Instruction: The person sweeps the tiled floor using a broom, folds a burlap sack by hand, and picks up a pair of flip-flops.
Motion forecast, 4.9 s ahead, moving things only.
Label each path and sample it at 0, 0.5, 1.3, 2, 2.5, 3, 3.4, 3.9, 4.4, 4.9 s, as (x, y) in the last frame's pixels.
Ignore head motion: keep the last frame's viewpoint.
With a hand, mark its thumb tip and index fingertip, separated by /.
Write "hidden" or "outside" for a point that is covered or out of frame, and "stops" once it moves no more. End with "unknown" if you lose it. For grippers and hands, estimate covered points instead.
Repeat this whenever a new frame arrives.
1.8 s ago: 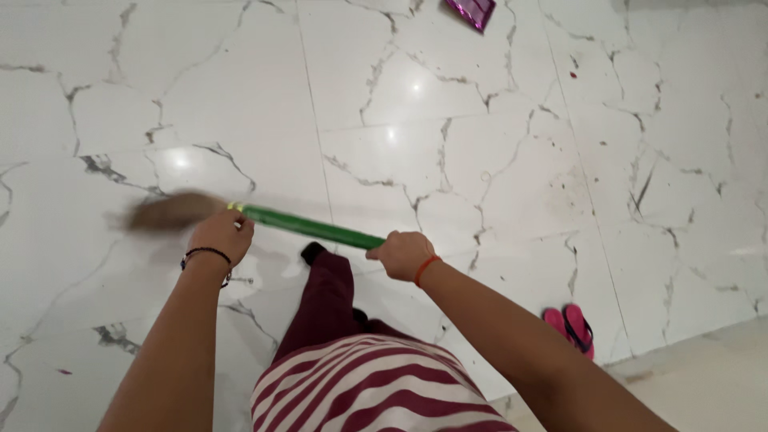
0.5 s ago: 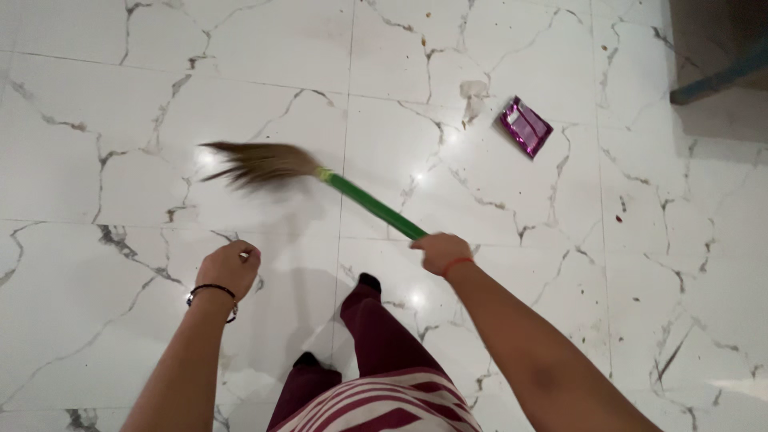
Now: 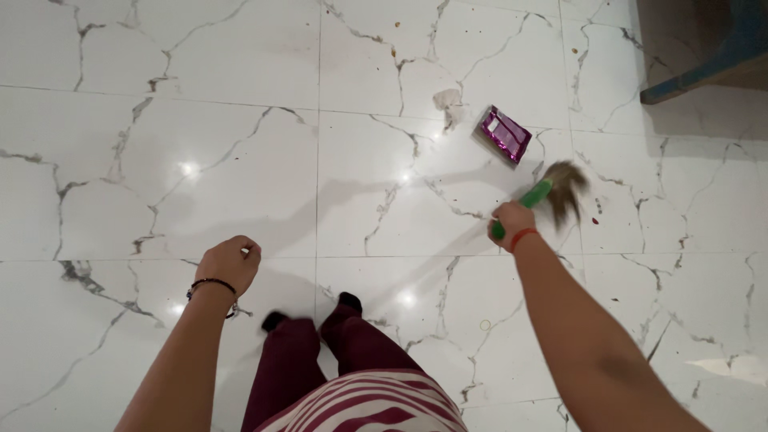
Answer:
grass broom with green handle: (540, 190) (293, 58) (424, 66) outside outside outside outside outside outside outside
shiny purple wrapper: (504, 134) (504, 134) (464, 81) (614, 179) (614, 179) (614, 179) (614, 179) (614, 179) hidden hidden
left hand: (255, 252)/(254, 254) (216, 209)/(216, 215) (115, 106)/(117, 117) outside/(126, 5) outside outside outside outside outside outside
right hand: (495, 212)/(501, 205) (344, 185)/(330, 164) (386, 80)/(389, 80) (240, 14)/(227, 9) (371, 2)/(374, 4) outside outside outside outside outside

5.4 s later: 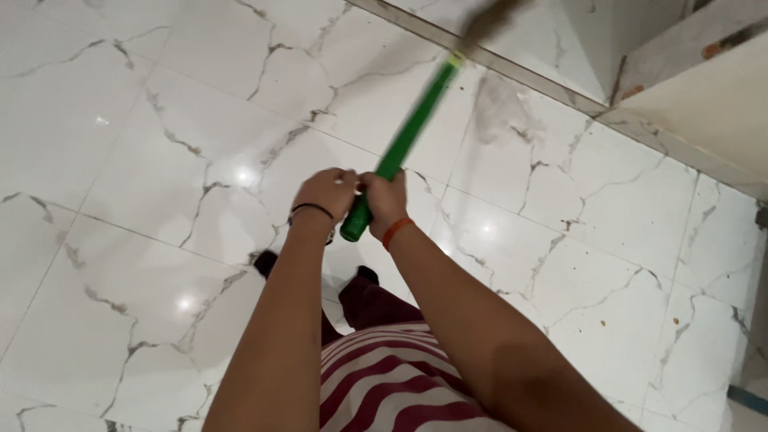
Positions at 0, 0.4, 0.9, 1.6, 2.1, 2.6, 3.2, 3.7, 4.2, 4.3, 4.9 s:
grass broom with green handle: (445, 74) (198, 95) (316, 74) (238, 67) outside outside outside outside (368, 20) (396, 15) outside
clear plastic bag: (506, 114) (506, 114) (506, 114) (506, 114) (506, 114) (506, 114) (506, 114) (506, 114) (506, 114) outside (537, 85)
left hand: (354, 175)/(350, 182) (239, 154)/(263, 170) (201, 106)/(215, 120) (247, 95)/(247, 121) (251, 4)/(265, 27) (251, 28)/(262, 50) outside outside outside outside outside/(250, 1)
right hand: (364, 174)/(378, 167) (247, 165)/(246, 166) (255, 121)/(268, 123) (246, 105)/(238, 114) (251, 24)/(259, 23) (244, 29)/(241, 47) outside outside (356, 31)/(361, 36) (363, 31)/(368, 36) (261, 33)/(291, 34)

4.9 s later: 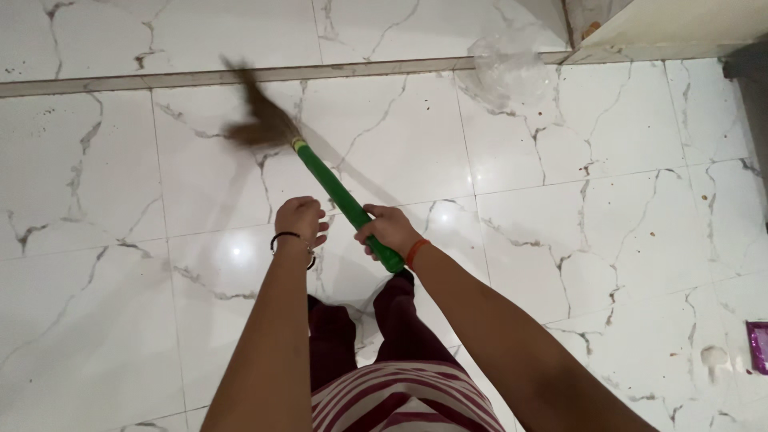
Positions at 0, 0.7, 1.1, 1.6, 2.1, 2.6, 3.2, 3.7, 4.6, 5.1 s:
grass broom with green handle: (306, 155) (612, 160) (455, 26) (354, 33) (623, 55) (512, 55) (626, 144) (535, 158) (534, 223) (678, 364)
clear plastic bag: (509, 70) (509, 70) (509, 70) (509, 70) (586, 97) (712, 135) (726, 203) stops
left hand: (317, 206)/(318, 201) (435, 166)/(427, 170) (409, 145)/(403, 148) (323, 87)/(320, 92) (406, 56)/(402, 62) (503, 88)/(496, 91) (580, 101)/(560, 110) (556, 158)/(541, 158) (558, 214)/(546, 215) (568, 274)/(556, 273)
right hand: (362, 236)/(367, 208) (545, 175)/(547, 178) (455, 134)/(454, 130) (399, 96)/(394, 92) (576, 75)/(579, 79) (550, 176)/(536, 150) (595, 196)/(595, 185) (596, 272)/(572, 253) (577, 337)/(552, 310) (646, 421)/(638, 411)

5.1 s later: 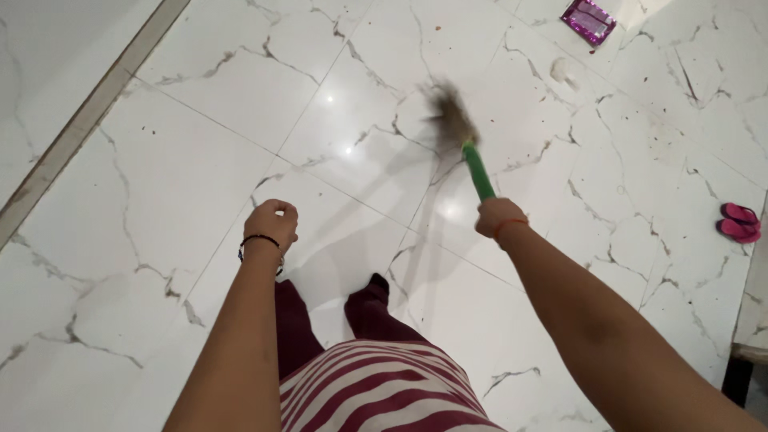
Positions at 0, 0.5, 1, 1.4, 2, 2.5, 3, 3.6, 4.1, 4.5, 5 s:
grass broom with green handle: (472, 156) (398, 230) (504, 111) (318, 180) (520, 45) (283, 63) outside outside outside outside outside
left hand: (293, 209)/(293, 212) (371, 201)/(365, 204) (381, 192)/(375, 195) (368, 166)/(364, 171) (336, 81)/(334, 89) (275, 41)/(278, 51) (226, 6)/(230, 17) outside outside outside outside
right hand: (486, 224)/(481, 218) (537, 285)/(510, 278) (509, 219)/(502, 204) (453, 228)/(422, 224) (493, 126)/(492, 120) (413, 82)/(390, 92) outside outside outside outside outside

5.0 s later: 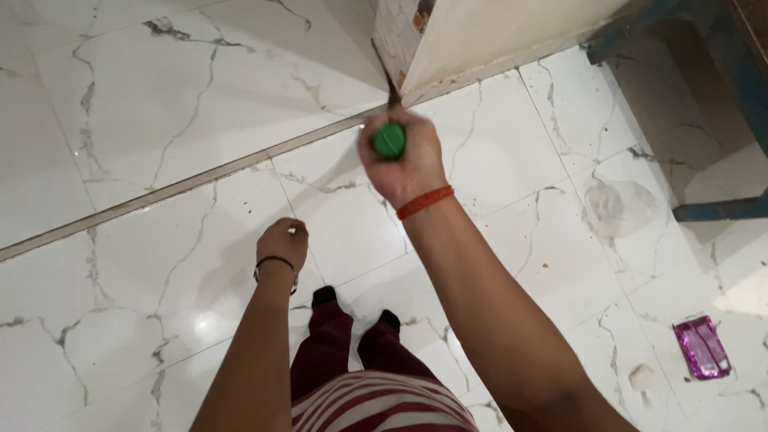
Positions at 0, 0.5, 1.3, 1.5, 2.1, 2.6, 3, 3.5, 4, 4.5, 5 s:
grass broom with green handle: (389, 136) (481, 120) (387, 188) (379, 227) (493, 182) (404, 270) (610, 329) (489, 358) (662, 379) outside outside
left hand: (302, 228)/(303, 230) (324, 230)/(324, 232) (359, 230)/(357, 232) (351, 241)/(349, 240) (343, 192)/(343, 194) (469, 230)/(468, 180) (451, 242)/(447, 251) (518, 317)/(502, 310) (550, 350)/(532, 339) (594, 386)/(575, 375) (641, 400)/(623, 389)
right hand: (390, 116)/(390, 115) (364, 172)/(379, 160) (442, 312)/(431, 302) (475, 297)/(453, 289) (466, 298)/(462, 271) (495, 392)/(476, 376) (550, 396)/(550, 376) outside outside outside outside

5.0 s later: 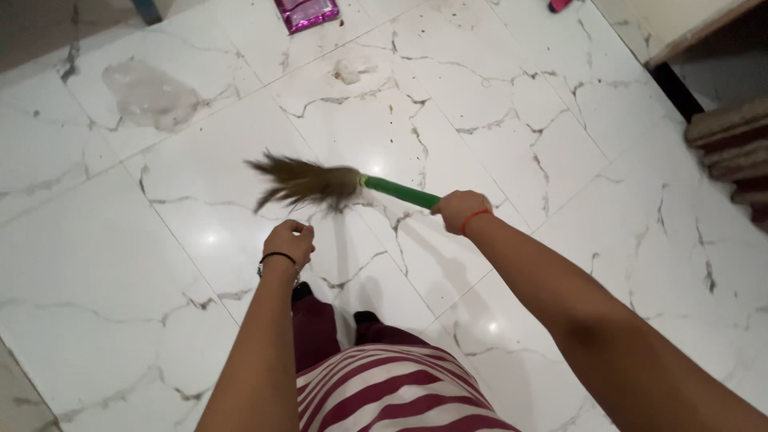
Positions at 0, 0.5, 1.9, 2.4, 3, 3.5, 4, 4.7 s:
grass broom with green handle: (376, 184) (370, 10) (492, 89) (520, 294) (509, 113) (565, 260) (524, 111) (571, 183)
left hand: (309, 229)/(307, 236) (361, 167)/(369, 177) (351, 192)/(347, 196) (383, 198)/(376, 200) (403, 169)/(397, 173) (450, 171)/(443, 175) (485, 144)/(480, 149) (488, 81)/(484, 88)
right hand: (457, 219)/(433, 211) (397, 133)/(397, 141) (394, 210)/(423, 204) (463, 299)/(467, 304) (474, 249)/(480, 245) (512, 274)/(510, 279) (545, 242)/(548, 238) (523, 216)/(523, 225)

